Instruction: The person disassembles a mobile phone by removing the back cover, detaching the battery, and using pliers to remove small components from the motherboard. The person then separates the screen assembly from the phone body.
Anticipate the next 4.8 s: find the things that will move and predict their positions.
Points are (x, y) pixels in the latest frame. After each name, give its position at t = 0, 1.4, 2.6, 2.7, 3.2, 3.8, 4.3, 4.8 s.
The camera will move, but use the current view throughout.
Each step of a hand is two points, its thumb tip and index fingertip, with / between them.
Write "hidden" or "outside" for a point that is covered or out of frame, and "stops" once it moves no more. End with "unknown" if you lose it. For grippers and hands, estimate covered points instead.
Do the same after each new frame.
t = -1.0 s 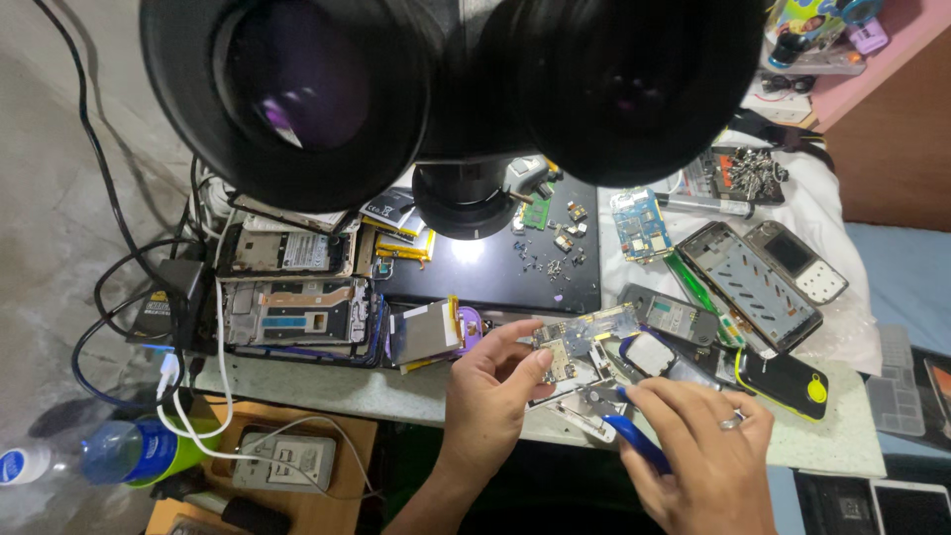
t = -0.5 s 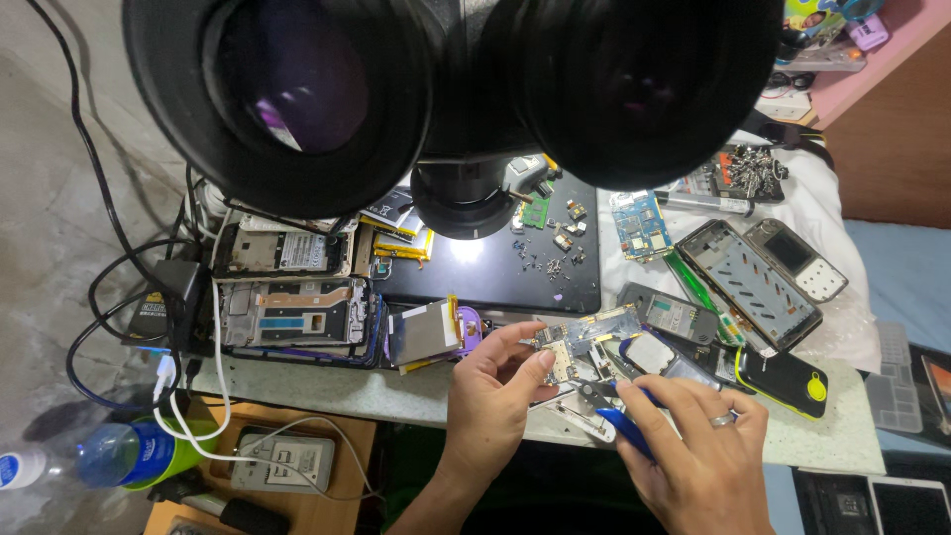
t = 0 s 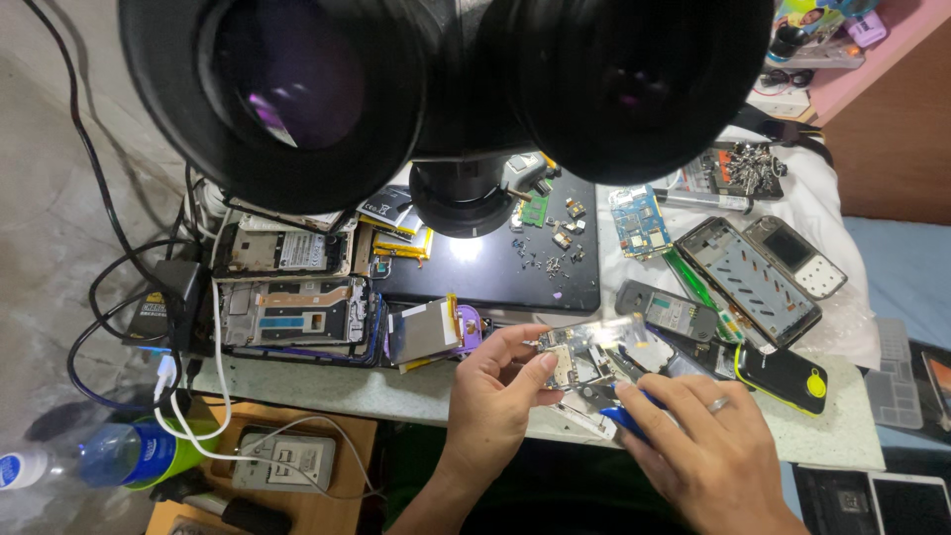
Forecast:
phone motherboard with metal shields: (585, 352) (589, 359) (588, 366) (585, 366) (576, 359) (570, 369) (581, 358) (587, 363)
left hand: (551, 357)/(551, 331) (556, 359)/(557, 340) (576, 393)/(579, 342) (573, 393)/(582, 347) (562, 383)/(572, 342) (582, 426)/(556, 330) (556, 405)/(551, 405) (570, 427)/(540, 474)
right hand: (628, 433)/(627, 388) (622, 431)/(634, 378) (610, 434)/(626, 397) (608, 436)/(622, 397) (604, 425)/(615, 391) (599, 436)/(610, 400) (603, 422)/(617, 387) (612, 424)/(626, 387)

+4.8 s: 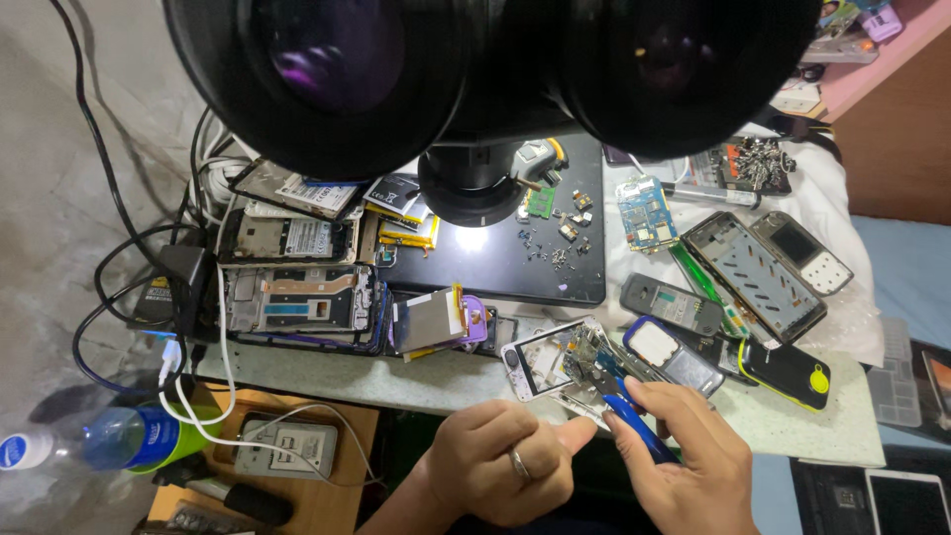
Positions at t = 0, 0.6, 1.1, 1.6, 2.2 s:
blue-handled pliers: (627, 412) (632, 420) (632, 425) stops
left hand: (576, 421)/(546, 467) (576, 424)/(556, 466) (583, 431)/(561, 462) (586, 443)/(561, 451) (591, 435)/(585, 466)
right hand: (617, 419)/(632, 383) (620, 428)/(638, 394) (619, 436)/(638, 399) (618, 437)/(642, 406) (618, 435)/(643, 405)

